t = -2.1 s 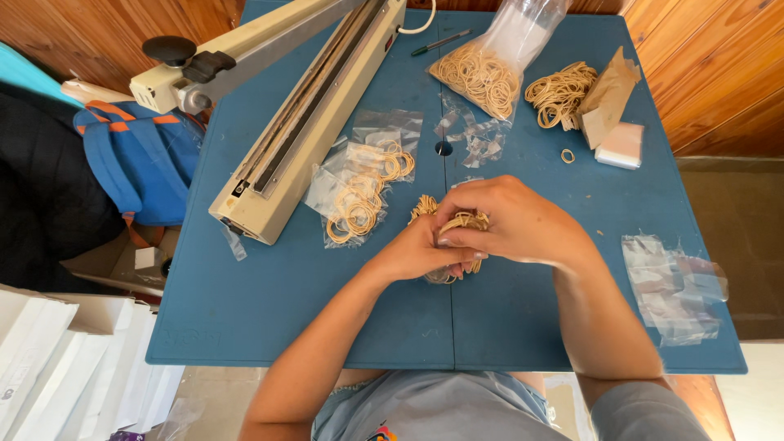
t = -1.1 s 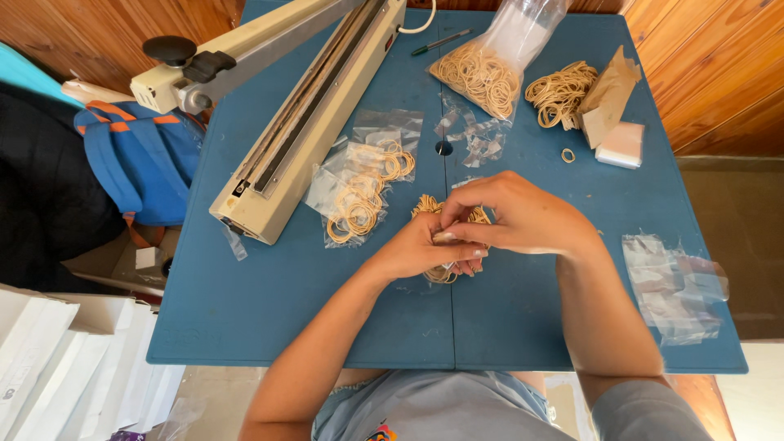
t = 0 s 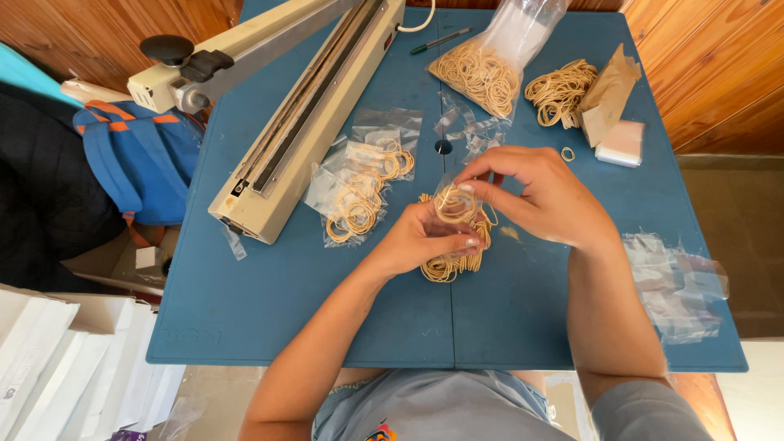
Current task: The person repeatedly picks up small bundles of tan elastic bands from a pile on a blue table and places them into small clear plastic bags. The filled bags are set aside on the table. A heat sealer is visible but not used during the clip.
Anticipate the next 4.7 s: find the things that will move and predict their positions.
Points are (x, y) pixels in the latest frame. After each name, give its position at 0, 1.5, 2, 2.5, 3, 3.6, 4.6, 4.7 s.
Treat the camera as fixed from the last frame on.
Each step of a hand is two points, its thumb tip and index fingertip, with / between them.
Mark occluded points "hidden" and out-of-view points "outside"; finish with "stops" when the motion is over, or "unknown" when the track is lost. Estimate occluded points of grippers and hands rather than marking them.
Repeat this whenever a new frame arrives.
small clear plastic bag: (456, 216) (463, 211) (459, 210) (461, 213) (454, 225) (456, 210) (451, 192) (453, 191)
small bundle of tan elastic bands: (454, 206) (453, 220) (452, 214) (455, 220) (447, 225) (448, 214) (442, 196) (444, 196)
left hand: (479, 246)/(480, 229) (470, 226)/(476, 211) (466, 224)/(470, 201) (480, 256)/(484, 199) (475, 248)/(481, 208) (472, 239)/(473, 194) (438, 206)/(450, 191) (453, 207)/(453, 182)
right hand: (467, 186)/(459, 187) (489, 189)/(481, 190) (481, 199)/(468, 202) (488, 188)/(475, 181) (475, 211)/(464, 223) (479, 194)/(463, 193) (485, 185)/(469, 191) (490, 185)/(473, 190)

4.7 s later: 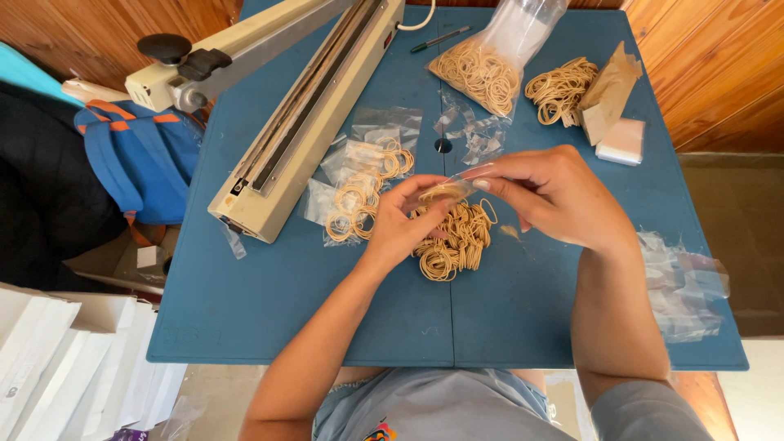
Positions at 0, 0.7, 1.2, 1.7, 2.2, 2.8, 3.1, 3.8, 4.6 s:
small clear plastic bag: (450, 189) (464, 222) (462, 216) (461, 197) (373, 187) (417, 188) stops
small bundle of tan elastic bands: (442, 194) (458, 237) (455, 232) (449, 217) (368, 193) (395, 206) stops
small clear plastic bag: hidden hidden hidden hidden hidden hidden hidden (640, 275) (569, 280)
small clear plastic bag: hidden hidden hidden hidden hidden hidden hidden (647, 269) (597, 246)
left hand: (451, 204)/(451, 180) (405, 190)/(415, 161) (462, 213)/(469, 204) (450, 200)/(465, 194) (361, 161)/(364, 162) (364, 156)/(349, 127) (408, 172)/(404, 150) (429, 186)/(426, 165) (431, 188)/(430, 171)
right hand: (487, 182)/(471, 187) (490, 182)/(480, 192) (488, 186)/(477, 192) (513, 170)/(512, 156) (547, 158)/(555, 147) (605, 198)/(612, 184) (692, 257)/(683, 241) (638, 251)/(648, 247) (639, 216)/(639, 209)

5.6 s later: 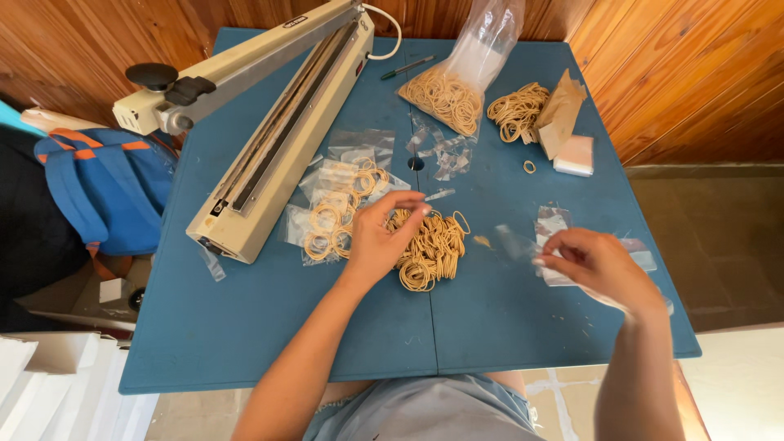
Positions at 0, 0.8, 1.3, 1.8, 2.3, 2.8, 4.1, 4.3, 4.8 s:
small clear plastic bag: (519, 246) (424, 252) (416, 245) (418, 243) (420, 238) (433, 241) (432, 244) (439, 246) (422, 268)
left hand: (426, 211)/(425, 199) (441, 227)/(444, 215) (436, 221)/(428, 216) (436, 214)/(434, 208) (427, 211)/(434, 202) (440, 227)/(445, 214) (445, 246)/(446, 217) (436, 235)/(440, 214) (437, 272)/(457, 264)
right hand: (538, 261)/(545, 266) (444, 231)/(446, 237) (430, 244)/(438, 212) (438, 220)/(443, 214) (441, 217)/(440, 211) (430, 256)/(416, 237) (444, 248)/(418, 237) (448, 240)/(425, 225) (455, 244)/(433, 241)

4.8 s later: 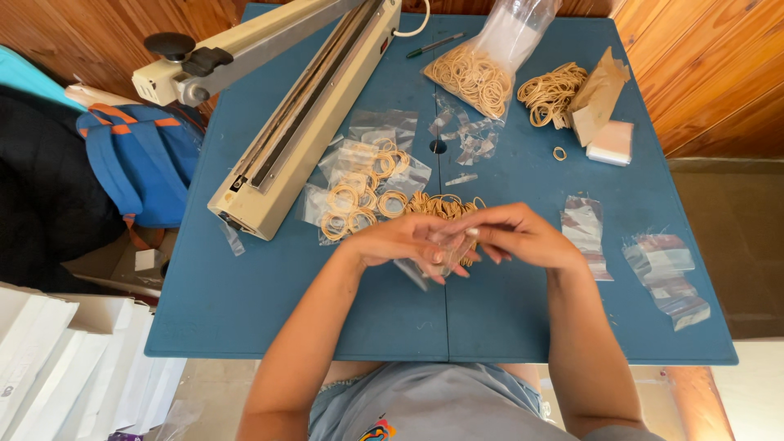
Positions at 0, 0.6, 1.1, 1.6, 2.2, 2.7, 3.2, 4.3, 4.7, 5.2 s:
small clear plastic bag: (436, 255) (432, 259) (413, 231) (404, 217) (406, 222) (407, 223) (412, 226) (422, 212) (424, 211) (441, 222)
small bundle of tan elastic bands: hidden hidden hidden hidden (469, 225) (467, 221) (463, 210) (456, 216) (458, 215) (487, 188)
left hand: (450, 259)/(473, 252) (464, 279)/(451, 260) (443, 239)/(456, 216) (431, 219)/(434, 190) (434, 220)/(437, 207) (438, 224)/(442, 208) (443, 234)/(448, 207) (450, 220)/(449, 210) (452, 217)/(450, 206) (460, 238)/(460, 223)
right hand: (471, 231)/(448, 228) (461, 249)/(444, 254) (495, 201)/(491, 190) (470, 223)/(466, 215) (472, 230)/(469, 228) (467, 226)/(466, 224) (466, 209)/(467, 201) (453, 229)/(453, 196) (451, 223)/(446, 207) (477, 198)/(471, 181)

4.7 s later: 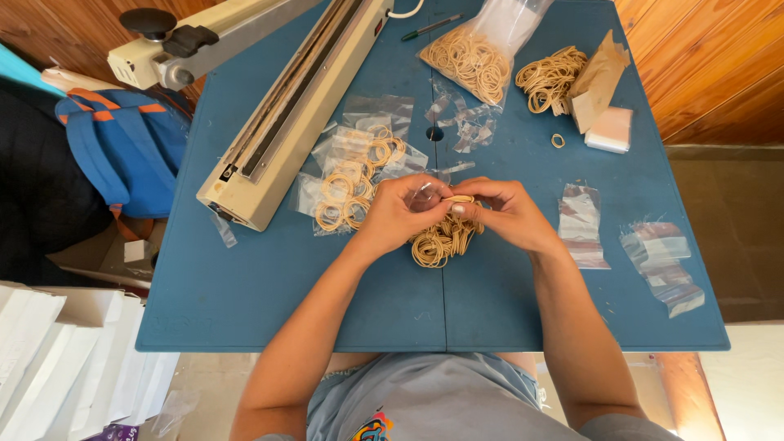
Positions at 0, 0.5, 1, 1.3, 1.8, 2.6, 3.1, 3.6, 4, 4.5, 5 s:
small clear plastic bag: (423, 200) (440, 212) (445, 223) (446, 223) (444, 224) (446, 221) (429, 227) (450, 189) (453, 186) (455, 196) (454, 192)
small bundle of tan elastic bands: (458, 203) (489, 176) (473, 194) (471, 196) (466, 203) (449, 212) (430, 211) (448, 189) (450, 192) (449, 209) (450, 213)
left hand: (452, 206)/(450, 195) (460, 228)/(460, 212) (468, 243)/(458, 238) (464, 243)/(455, 239) (465, 244)/(459, 241) (466, 244)/(462, 237) (459, 232)/(464, 211) (459, 234)/(473, 199) (448, 192)/(455, 159) (451, 200)/(451, 187) (456, 207)/(447, 187)
right hand: (451, 212)/(446, 196) (479, 187)/(473, 169) (460, 207)/(452, 203) (462, 208)/(451, 205) (461, 213)/(447, 208) (462, 195)/(453, 201) (444, 209)/(432, 209) (467, 168)/(454, 174) (472, 167)/(464, 177) stops

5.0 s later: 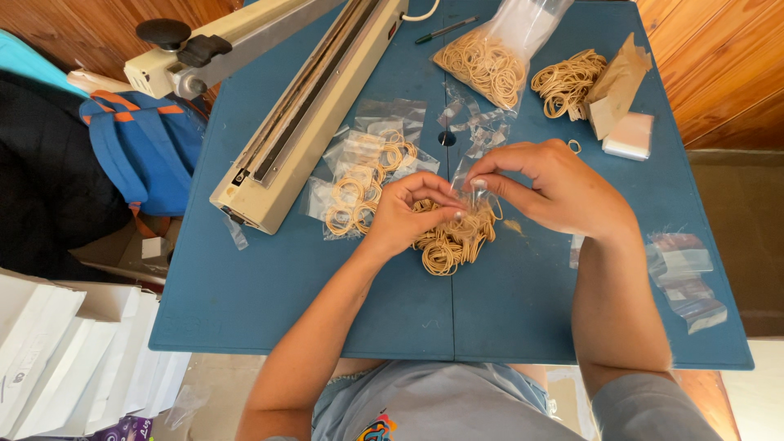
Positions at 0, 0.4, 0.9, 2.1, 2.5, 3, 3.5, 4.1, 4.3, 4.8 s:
small clear plastic bag: (466, 202) (467, 200) (461, 198) (463, 195) (449, 172) (453, 156) (439, 153) (355, 150) stops
small bundle of tan elastic bands: (461, 223) (465, 218) (456, 218) (456, 221) (443, 205) (444, 204) (419, 183) hidden hidden hidden
left hand: (468, 216)/(459, 196) (466, 213)/(473, 205) (460, 209)/(455, 196) (466, 208)/(475, 198) (448, 189)/(453, 176) (450, 191)/(454, 168) (423, 168)/(420, 156) (355, 156)/(355, 146) (349, 163)/(347, 144) (360, 153)/(340, 133)
right hand: (479, 180)/(471, 190) (483, 178)/(473, 186) (482, 170)/(469, 174) (482, 174)/(470, 176) (485, 160)/(475, 133) (459, 171)/(461, 112) (487, 133)/(487, 129) (527, 130)/(531, 127) (563, 146)/(566, 145) (670, 290)/(676, 289)

